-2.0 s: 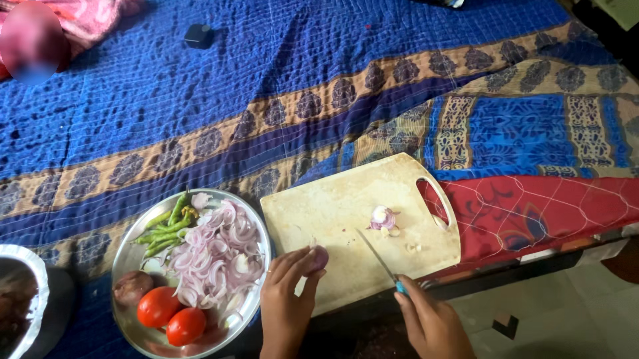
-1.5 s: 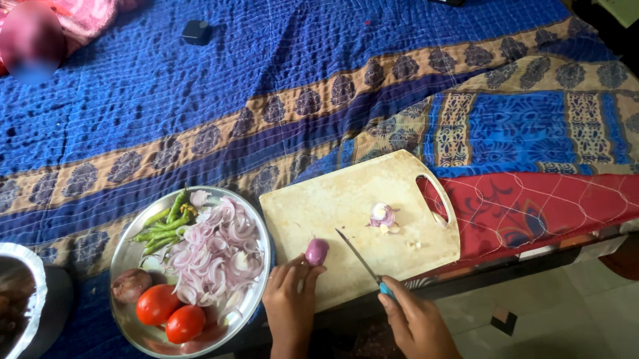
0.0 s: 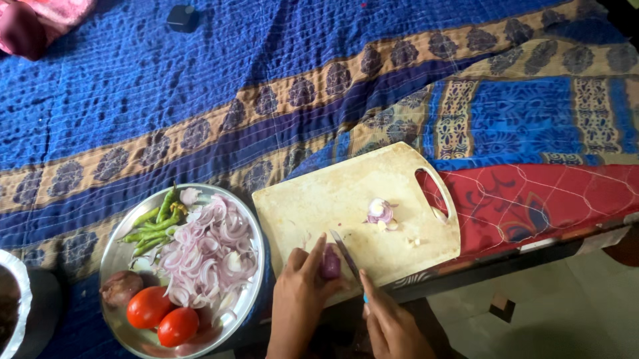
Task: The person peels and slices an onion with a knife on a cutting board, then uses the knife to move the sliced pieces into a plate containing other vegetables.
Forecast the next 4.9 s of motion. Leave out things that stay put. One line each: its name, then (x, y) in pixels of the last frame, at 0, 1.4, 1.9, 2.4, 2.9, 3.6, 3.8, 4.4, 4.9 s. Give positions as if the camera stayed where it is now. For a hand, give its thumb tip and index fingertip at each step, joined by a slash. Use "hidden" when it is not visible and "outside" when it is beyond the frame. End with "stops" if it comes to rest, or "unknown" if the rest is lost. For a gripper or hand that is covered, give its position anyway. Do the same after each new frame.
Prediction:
knife with blue handle: (352, 267) (369, 255) (367, 258) (365, 257) (359, 264) (354, 279) (370, 247) (393, 244) (397, 248)
purple onion half: (329, 263) (357, 279) (363, 287) (365, 297) (366, 295) (358, 306) (361, 284) (383, 275) (388, 283)
pinkish onion peel: hidden hidden hidden hidden hidden (349, 288) (345, 278) (355, 275) (338, 263)
left hand: (345, 285)/(323, 238) (345, 296)/(344, 270) (342, 292)/(344, 282) (344, 300)/(344, 291) (350, 304)/(354, 289) (346, 287)/(345, 287) (336, 276)/(340, 275) (344, 269)/(348, 265) (325, 251)/(330, 248)
right hand: (369, 311)/(365, 275) (357, 292)/(356, 268) (362, 299)/(359, 276) (364, 305)/(361, 284) (363, 310)/(362, 286) (360, 322)/(363, 288) (368, 297)/(364, 267) (385, 291)/(374, 258) (401, 294)/(378, 261)

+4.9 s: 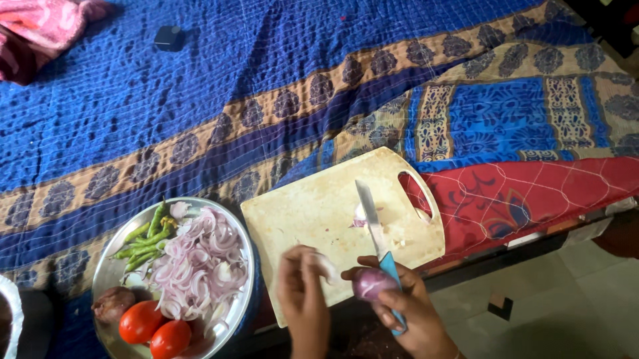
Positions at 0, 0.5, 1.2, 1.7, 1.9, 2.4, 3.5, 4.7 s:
knife with blue handle: (381, 249) (410, 239) (395, 260) (394, 266) (413, 265) (418, 252) (439, 244) (344, 277)
purple onion half: (373, 284) (391, 264) (378, 275) (380, 282) (386, 284) (390, 274) (406, 264) (307, 261)
pinkish onion peel: (323, 266) (346, 211) (344, 216) stops
pale onion peel: hidden hidden hidden hidden (360, 278) (358, 275) (364, 212) (365, 218)
left hand: (310, 255)/(315, 252) (343, 219)/(344, 199) (370, 293)/(362, 255) (364, 290)/(361, 267) (356, 281)/(353, 266) (383, 290)/(376, 257) (368, 208)/(372, 196) (310, 272)/(307, 249)
right hand: (385, 294)/(364, 262) (405, 279)/(388, 247) (381, 302)/(378, 254) (381, 309)/(377, 266) (396, 302)/(384, 263) (410, 281)/(385, 255) (428, 272)/(412, 259) (359, 313)/(352, 278)

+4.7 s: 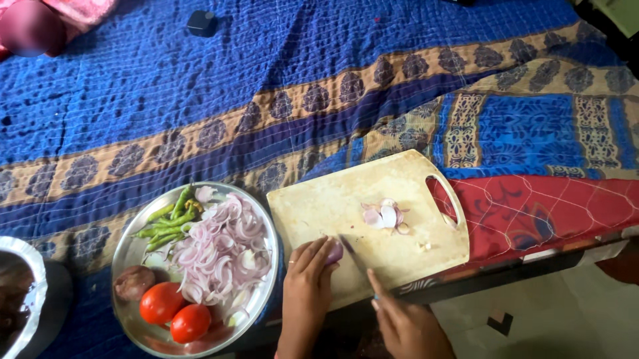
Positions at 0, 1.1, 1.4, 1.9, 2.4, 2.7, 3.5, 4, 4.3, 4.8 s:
knife with blue handle: (363, 271) (355, 267) (355, 263) (350, 261) (347, 257) (349, 256) (350, 262) stops
right hand: (377, 308)/(372, 273) (367, 309)/(362, 276) (371, 307)/(366, 272) (364, 304)/(360, 270) (363, 299)/(356, 265) (362, 300)/(360, 264) (361, 304)/(359, 269) (360, 300)/(357, 264) stops

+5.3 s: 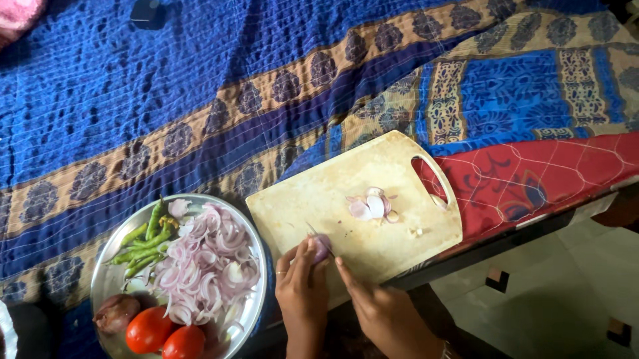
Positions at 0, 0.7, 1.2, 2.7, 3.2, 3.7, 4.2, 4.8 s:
knife with blue handle: (332, 255) (342, 263) (336, 256) (328, 258) (344, 271) (342, 259) (338, 255) (338, 257)
right hand: (356, 298)/(342, 260) (363, 306)/(355, 268) (353, 297)/(344, 259) (357, 302)/(337, 262) (359, 314)/(353, 280) (359, 299)/(351, 262) (358, 297)/(348, 261) (354, 298)/(346, 261)

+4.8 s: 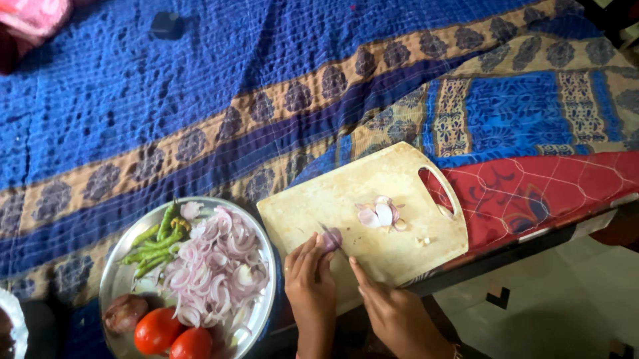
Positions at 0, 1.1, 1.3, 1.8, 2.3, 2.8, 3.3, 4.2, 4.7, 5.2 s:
knife with blue handle: (345, 255) (341, 251) (337, 246) (355, 261) (338, 247) (343, 258) (334, 248) (330, 245) (341, 260) (340, 261)
right hand: (361, 296)/(354, 259) (362, 293)/(351, 257) (358, 290)/(344, 250) (374, 307)/(368, 270) (365, 294)/(347, 252) (361, 301)/(352, 262) (357, 292)/(341, 251) (357, 286)/(336, 249) (364, 304)/(350, 266) (367, 306)/(351, 266)

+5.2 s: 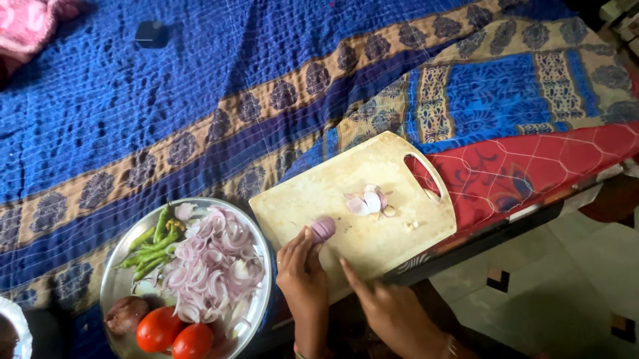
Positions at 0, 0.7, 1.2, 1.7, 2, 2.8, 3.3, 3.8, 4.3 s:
left hand: (310, 247)/(307, 231) (322, 251)/(310, 234) (314, 248)/(310, 232) (312, 248)/(309, 231) (313, 246)/(308, 231) (320, 251)/(307, 232) (324, 250)/(312, 236) (320, 252)/(313, 239) (317, 252)/(311, 239)
right hand: (365, 297)/(346, 258) (362, 297)/(354, 258) (362, 295)/(347, 258) (362, 292)/(344, 257) (359, 291)/(338, 254) (359, 301)/(350, 264) (358, 285)/(347, 249) (351, 281)/(338, 244) (359, 299)/(350, 261)

